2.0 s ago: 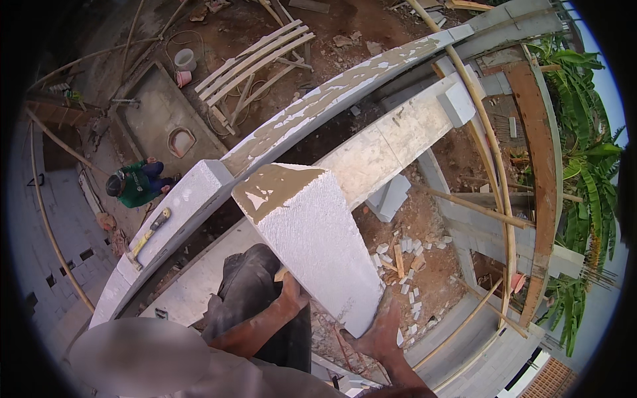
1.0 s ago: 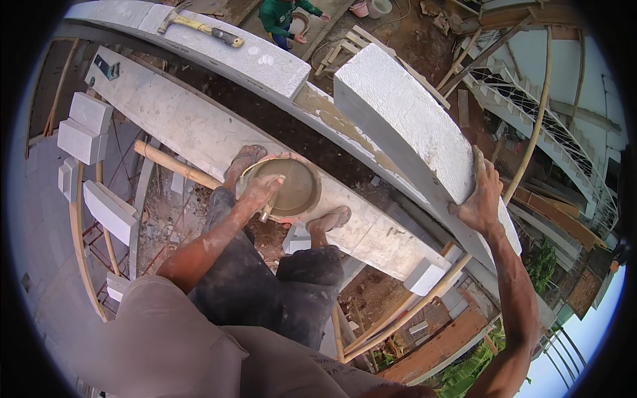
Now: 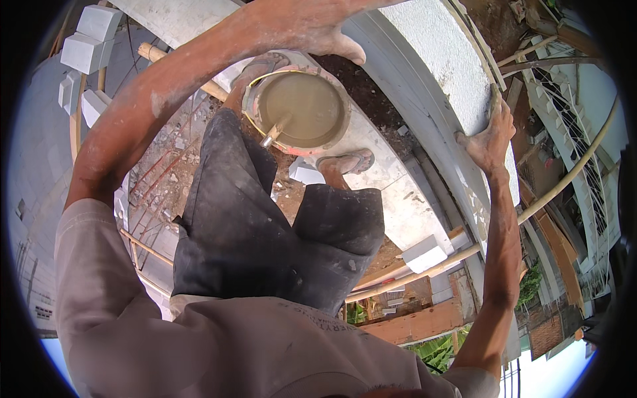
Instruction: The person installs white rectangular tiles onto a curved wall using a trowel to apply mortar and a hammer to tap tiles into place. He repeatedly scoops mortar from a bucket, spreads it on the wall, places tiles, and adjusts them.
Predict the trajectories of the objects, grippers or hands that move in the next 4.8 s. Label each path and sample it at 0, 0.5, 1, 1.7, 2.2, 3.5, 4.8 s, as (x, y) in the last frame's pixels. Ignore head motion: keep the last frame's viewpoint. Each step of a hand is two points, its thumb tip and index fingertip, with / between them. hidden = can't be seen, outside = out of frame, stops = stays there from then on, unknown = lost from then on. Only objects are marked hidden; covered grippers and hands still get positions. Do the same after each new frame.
large white concrete block: (440, 70) (447, 88) (455, 106) (431, 74) (439, 102) stops
yellow-handled claw hammer: hidden hidden hidden hidden hidden (401, 84) (461, 239)
left hand: (338, 41)/outside (379, 9)/(446, 19) (380, 8)/(444, 14) (386, 52)/(442, 26) (413, 51)/(440, 34) (380, 4)/outside (458, 71)/(468, 50)
right hand: (463, 135)/(494, 86) (459, 126)/(489, 85) (459, 125)/(491, 82) (442, 140)/(483, 85) unknown

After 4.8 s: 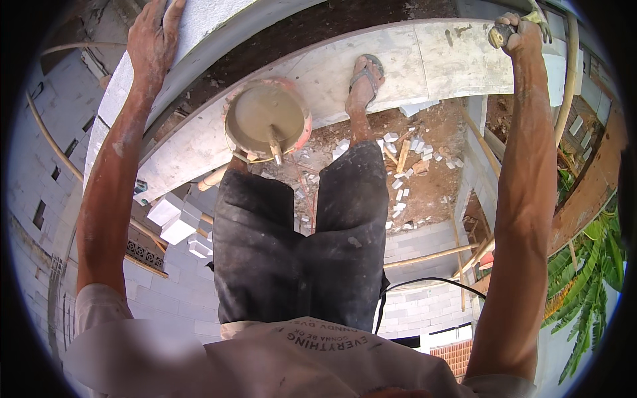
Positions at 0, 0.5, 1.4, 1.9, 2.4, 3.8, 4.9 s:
yellow-handled claw hammer: (526, 22) (510, 5) (454, 14) (448, 20) (292, 44) (180, 77) (157, 36)
left hand: (180, 6)/outside (192, 8)/outside (184, 4)/outside (178, 5)/outside (182, 5)/(174, 1) (136, 67)/(129, 75) (186, 32)/(175, 38)
right hand: (511, 7)/(508, 14) outside (461, 5)/(445, 16) (448, 16)/(430, 32) (289, 60)/(308, 70) (172, 106)/(203, 107) (163, 26)/(172, 22)

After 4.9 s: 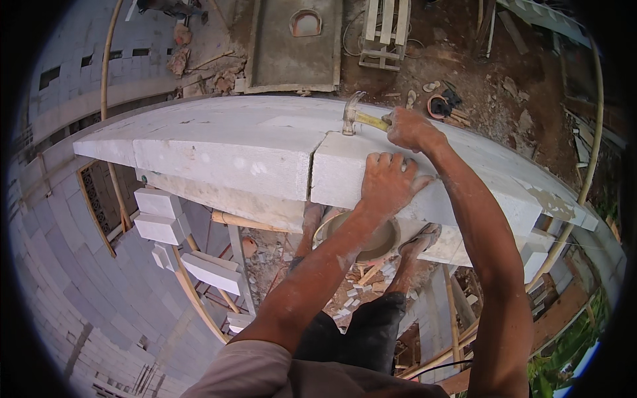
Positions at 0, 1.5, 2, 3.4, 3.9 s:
yellow-handled claw hammer: (373, 121) (534, 285) (546, 166) (451, 287) (510, 222)
left hand: (426, 180)/(409, 166) (401, 170)/(389, 155) (415, 176)/(400, 163) (346, 143)/(325, 128) (343, 135)/(321, 123)
right hand: (398, 133)/(394, 128) (525, 285)/(514, 291) (549, 187)/(549, 174) (450, 290)/(445, 292) (519, 216)/(514, 216)

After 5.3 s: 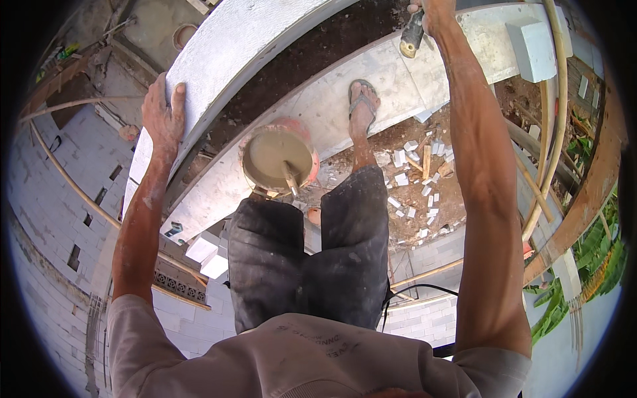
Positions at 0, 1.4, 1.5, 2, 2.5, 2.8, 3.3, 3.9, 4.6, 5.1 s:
yellow-handled claw hammer: (416, 25) (417, 85) stops
wooden-handled mortar trowel: (291, 177) (291, 177) (291, 177) (295, 169) (296, 163) (293, 154) (291, 177) (152, 204) (140, 211) (142, 209)
left hand: (181, 85)/(163, 75) (164, 90)/(149, 79) (170, 87)/(154, 77) (143, 100)/(153, 85) (148, 152)/(152, 145) (135, 151)/(145, 156) (122, 151)/(139, 143) (125, 146)/(150, 135) (123, 150)/(149, 135) (119, 154)/(143, 133)
right hand: outside (357, 105)/(360, 112) (326, 133)/(331, 132) (294, 178)/(304, 172) (326, 186)/(332, 170) (326, 167)/(332, 150) (323, 181)/(337, 164) (202, 242)/(208, 222) (179, 236)/(182, 223) (182, 237)/(185, 224)

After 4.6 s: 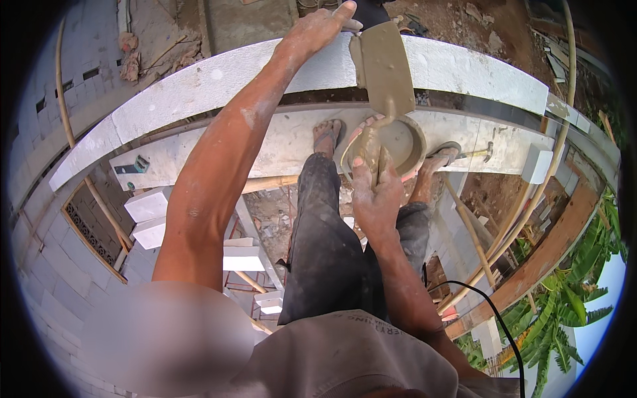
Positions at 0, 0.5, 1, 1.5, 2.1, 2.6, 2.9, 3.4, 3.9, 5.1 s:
wooden-handled mortar trowel: (387, 85) (383, 86) (419, 123) (411, 89) (421, 71) (419, 75) (379, 104) (400, 83) (451, 89) (501, 92)
left hand: (348, 4)/(350, 26) (343, 1)/(349, 19) outside/(338, 15) outside/(330, 10) (342, 4)/(336, 19) (343, 8)/(336, 19) (335, 5)/(330, 17) (256, 114)/(252, 107) (318, 203)/(310, 193) (327, 221)/(318, 205)
right hand: (358, 160)/(364, 147) (356, 164)/(361, 150) (411, 193)/(398, 181) (403, 145)/(388, 152) (406, 115)/(386, 129) (388, 120)/(412, 115) (366, 143)/(384, 137) (377, 160)/(385, 150) (436, 143)/(415, 148) (486, 128)/(472, 136)

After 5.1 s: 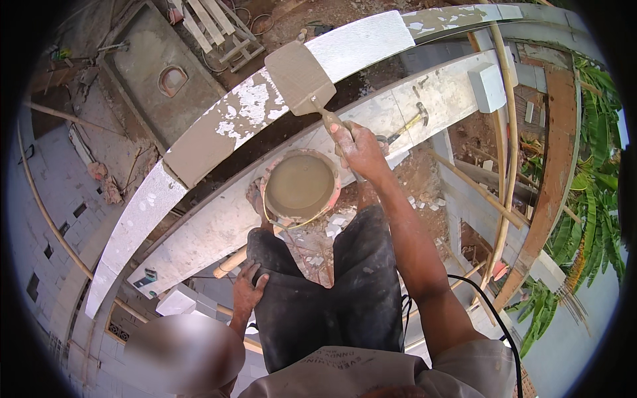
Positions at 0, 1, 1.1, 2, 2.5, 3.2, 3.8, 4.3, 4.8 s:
wooden-handled mortar trowel: (304, 85) (365, 140) (363, 138) (342, 135) (351, 152) (362, 122) (456, 170) (473, 171) (486, 124)
pink mortar bucket: (301, 185) (301, 185) (299, 186) (304, 182) (321, 178) (322, 170) (444, 117) (485, 100) (474, 96)
left hand: (266, 276)/(257, 266) (289, 223)/(284, 234) (283, 225)/(280, 238) (274, 227)/(284, 229) (296, 198)/(306, 203) (286, 210)/(289, 213) (432, 139)/(431, 140) (488, 109)/(485, 108) (424, 88)/(416, 78)
right hand: (332, 125)/(337, 138) (368, 178)/(357, 188) (370, 174)/(359, 180) (358, 159)/(348, 166) (361, 160)/(350, 169) (375, 154)/(355, 164) (444, 191)/(428, 185) (458, 184)/(452, 183) (477, 145)/(479, 148)

